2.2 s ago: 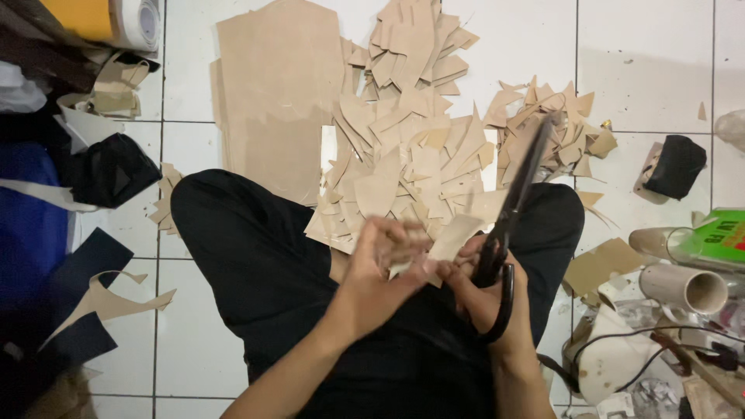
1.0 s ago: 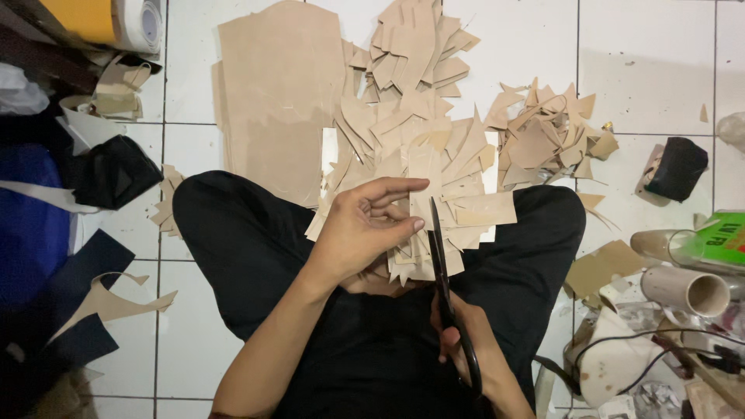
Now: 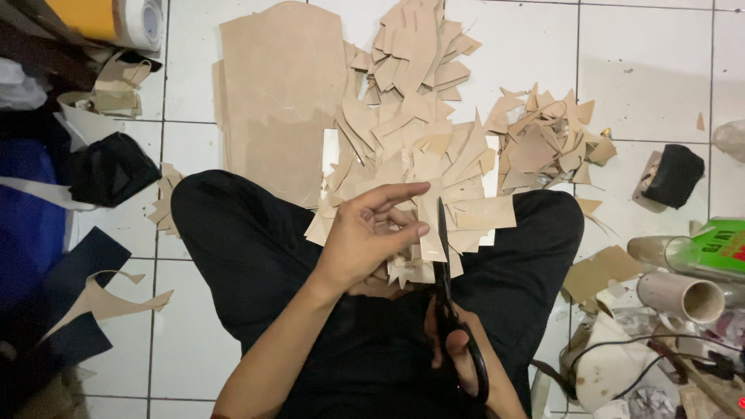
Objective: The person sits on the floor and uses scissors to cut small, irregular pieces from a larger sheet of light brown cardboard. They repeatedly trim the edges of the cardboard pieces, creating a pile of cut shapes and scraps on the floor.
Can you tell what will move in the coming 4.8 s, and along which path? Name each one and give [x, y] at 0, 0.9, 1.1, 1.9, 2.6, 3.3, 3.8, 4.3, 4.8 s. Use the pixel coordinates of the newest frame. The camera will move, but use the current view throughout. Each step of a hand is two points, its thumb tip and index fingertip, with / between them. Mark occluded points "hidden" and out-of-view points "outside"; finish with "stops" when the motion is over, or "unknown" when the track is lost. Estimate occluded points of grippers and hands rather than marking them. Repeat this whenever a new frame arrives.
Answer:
black-handled scissors: [449, 297] [451, 291] [451, 290] [485, 277] [496, 285] [504, 284] [503, 264] [548, 247] [518, 239]
narrow tan cardboard strip: [431, 228] [442, 239] [445, 241] [92, 200] hidden hidden hidden hidden hidden
rounded tan cardboard piece: [379, 190] [379, 190] [379, 190] [379, 190] [379, 190] [365, 178] [403, 241] [452, 234] [406, 203]
left hand: [427, 230]/[426, 188] [440, 246]/[437, 203] [442, 245]/[438, 206] [100, 210]/[96, 212] [385, 209]/[373, 176] [346, 174]/[346, 165] [398, 240]/[391, 218] [405, 200]/[415, 188] [398, 217]/[398, 200]
right hand: [466, 334]/[429, 339] [454, 324]/[427, 323] [439, 318]/[431, 321] [486, 298]/[460, 314] [493, 303]/[466, 324] [502, 305]/[470, 315] [466, 279]/[458, 297] [461, 252]/[495, 258] [446, 243]/[464, 257]

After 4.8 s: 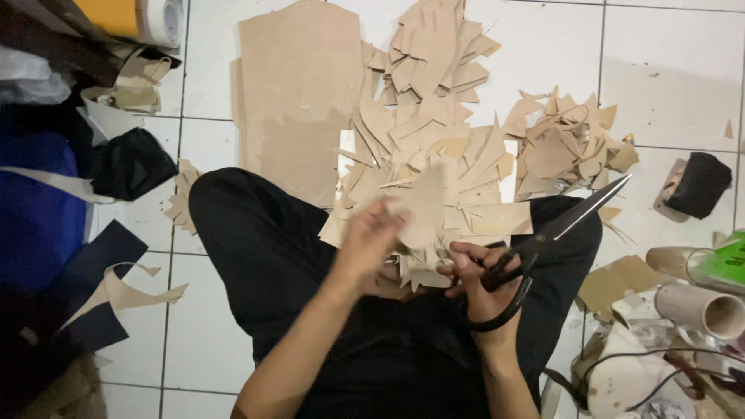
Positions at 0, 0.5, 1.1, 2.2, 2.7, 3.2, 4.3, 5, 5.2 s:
black-handled scissors: [534, 247] [528, 284] [524, 280] [542, 282] [542, 278] [558, 287] [546, 291] [552, 282] [552, 282]
rounded tan cardboard piece: [421, 207] [296, 116] [307, 117] stops
small angular cardboard scrap: hidden hidden hidden [425, 189] [429, 177] [537, 106] hidden hidden hidden
thin curved cardboard sliver: hidden hidden hidden hidden hidden hidden hidden [430, 230] [462, 238]
leaf-shaped cardboard piece: hidden hidden hidden hidden hidden hidden hidden [391, 174] [444, 177]
left hand: [413, 221]/[412, 204] [295, 137]/[263, 125] [376, 145]/[379, 126] [425, 192]/[427, 183] [440, 163]/[450, 158] [513, 154]/[527, 103] [388, 214]/[386, 205] [380, 192]/[377, 183] [432, 196]/[431, 179]
right hand: [460, 249]/[478, 264] [478, 284]/[488, 291] [479, 284]/[493, 292] [492, 291]/[505, 300] [492, 289]/[504, 296] [505, 293]/[518, 302] [542, 307]/[559, 302] [446, 239]/[451, 235] [486, 248]/[486, 243]

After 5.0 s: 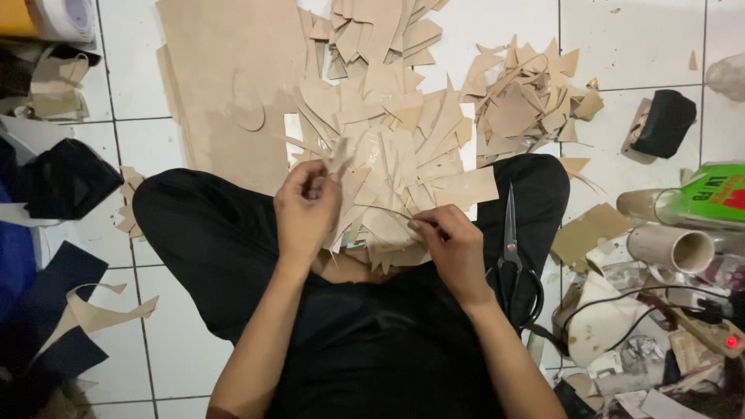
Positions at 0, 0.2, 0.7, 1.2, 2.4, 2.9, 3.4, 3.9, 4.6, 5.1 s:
thin curved cardboard sliver: [390, 213] [424, 217] [529, 159] [555, 143] hidden hidden hidden hidden hidden hidden
leaf-shaped cardboard piece: [339, 161] [391, 159] [365, 158] [523, 225] [228, 101] [245, 110] stops
wide four-sided cardboard piece: hidden hidden hidden [334, 195] [334, 195] [336, 197] [361, 206] [392, 243] [210, 112] [213, 111]
left hand: [333, 180]/[329, 170] [384, 179]/[382, 160] [356, 149]/[366, 133] [485, 222]/[492, 210] [240, 90]/[214, 85] [314, 189]/[291, 171] [326, 180]/[338, 171] [384, 239]/[379, 237] [230, 146]/[177, 128] [377, 204]/[369, 196]
right hand: [408, 220]/[412, 215] [449, 225]/[448, 220] [553, 161]/[547, 156] [634, 130]/[638, 117] [572, 141]/[583, 122] [444, 190]/[452, 165] [391, 206]/[406, 172] [424, 232]/[441, 193] [553, 148]/[555, 135] [410, 173]/[434, 134]

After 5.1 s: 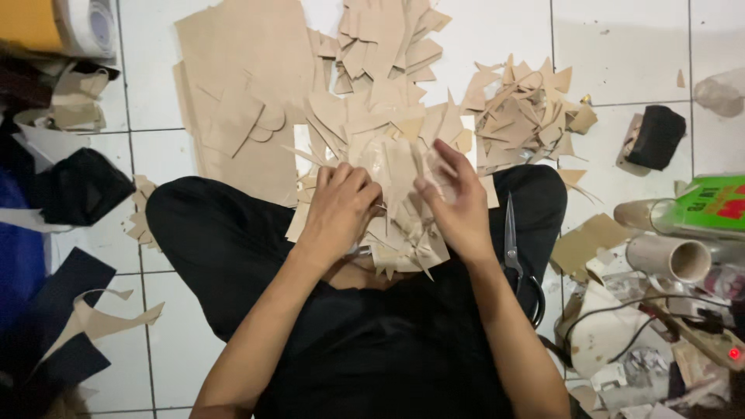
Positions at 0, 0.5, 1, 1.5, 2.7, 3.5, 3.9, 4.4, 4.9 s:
black-handled scissors: [512, 261] [512, 261] [512, 261] [502, 265] [432, 337] [431, 325] [433, 325] [437, 320] [427, 327]
arch-shaped cardboard piece: hidden [400, 209] [424, 209] [385, 164] [418, 205] [419, 206] [422, 210] [433, 217] [428, 218]
left hand: [382, 211]/[374, 202] [379, 198]/[374, 191] [412, 237]/[411, 205] [383, 204]/[386, 164] [411, 262]/[410, 187] [411, 262]/[413, 188] [404, 238]/[402, 178] [418, 251]/[412, 185] [410, 234]/[407, 188]
right hand: [414, 179]/[437, 143] [410, 205]/[410, 199] [442, 208]/[448, 209] [492, 302]/[518, 293] [467, 386]/[414, 358] [450, 377]/[428, 363] [452, 379]/[435, 382] [449, 363]/[434, 367] [428, 366]/[424, 375]

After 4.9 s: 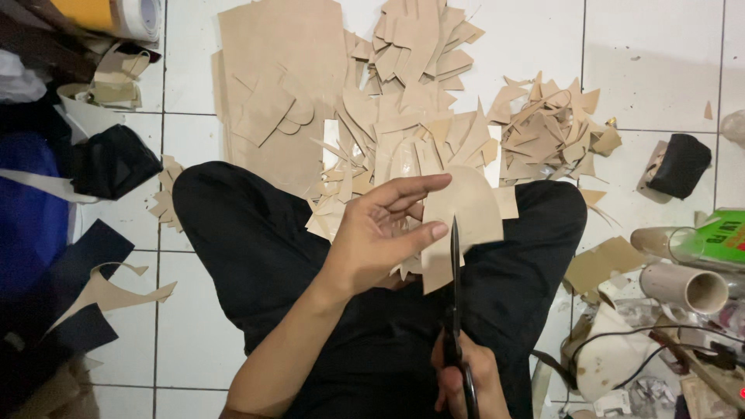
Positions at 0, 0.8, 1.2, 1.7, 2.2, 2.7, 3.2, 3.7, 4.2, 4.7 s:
black-handled scissors: [455, 319] [459, 323] [460, 313] [469, 301] [483, 271] [533, 218] [455, 294] [459, 291] [506, 250] [525, 221]
arch-shaped cardboard piece: [464, 214] [443, 248] [446, 240] [449, 224] [434, 158] stops
tan rectangular cardboard strip: hidden [387, 273] [391, 266] [397, 251] [406, 176] [420, 233] [402, 204] [402, 207] [443, 223] [437, 216]
left hand: [445, 229]/[445, 184] [420, 256]/[459, 228] [426, 250]/[460, 219] [426, 236]/[458, 207] [413, 161]/[408, 132] [453, 241]/[435, 207] [427, 205]/[419, 199] [430, 207]/[423, 201] [433, 214]/[449, 205] [434, 240]/[428, 213]
right hand: [445, 363]/[436, 374] [491, 366]/[452, 369] [488, 365]/[459, 358] [476, 344]/[473, 350] [487, 305]/[474, 310] [452, 249]/[471, 238] [462, 333]/[435, 309] [469, 337]/[457, 330] [476, 287]/[459, 278] [500, 248]/[481, 231]

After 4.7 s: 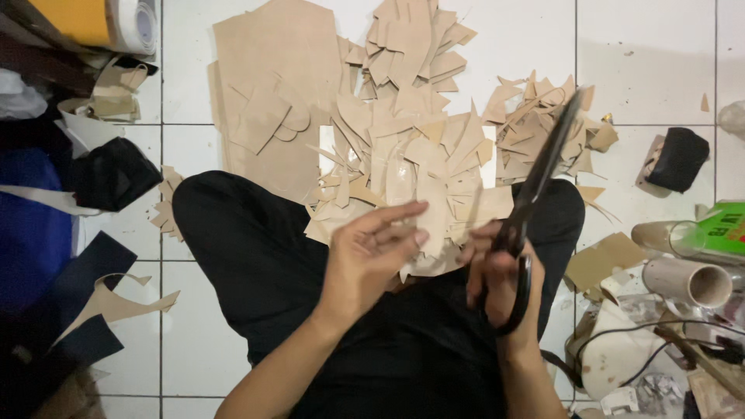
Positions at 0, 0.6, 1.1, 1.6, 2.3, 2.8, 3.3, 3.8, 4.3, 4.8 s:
black-handled scissors: [519, 219] [446, 292] [450, 294] [451, 296] [451, 299] [455, 294] [458, 292] [469, 274] stops
tan rectangular cardboard strip: [432, 216] [420, 189] [425, 189] [428, 198] [426, 210] [434, 225] [438, 234] [332, 175] [149, 143] [168, 213]
left hand: [429, 241]/[423, 214] [419, 218]/[413, 182] [423, 220]/[418, 182] [428, 230]/[423, 191] [428, 220]/[421, 174] [439, 237]/[431, 187] [444, 244]/[437, 195] [338, 178]/[316, 185] [156, 155]/[152, 144] [155, 225]/[164, 225]
right hand: [495, 246]/[477, 230] [452, 334]/[425, 312] [462, 336]/[431, 317] [463, 342]/[434, 333] [461, 352]/[443, 348] [466, 340]/[444, 349] [461, 327]/[443, 335] [464, 293]/[453, 309] [469, 285]/[458, 307] [467, 299]/[459, 321]

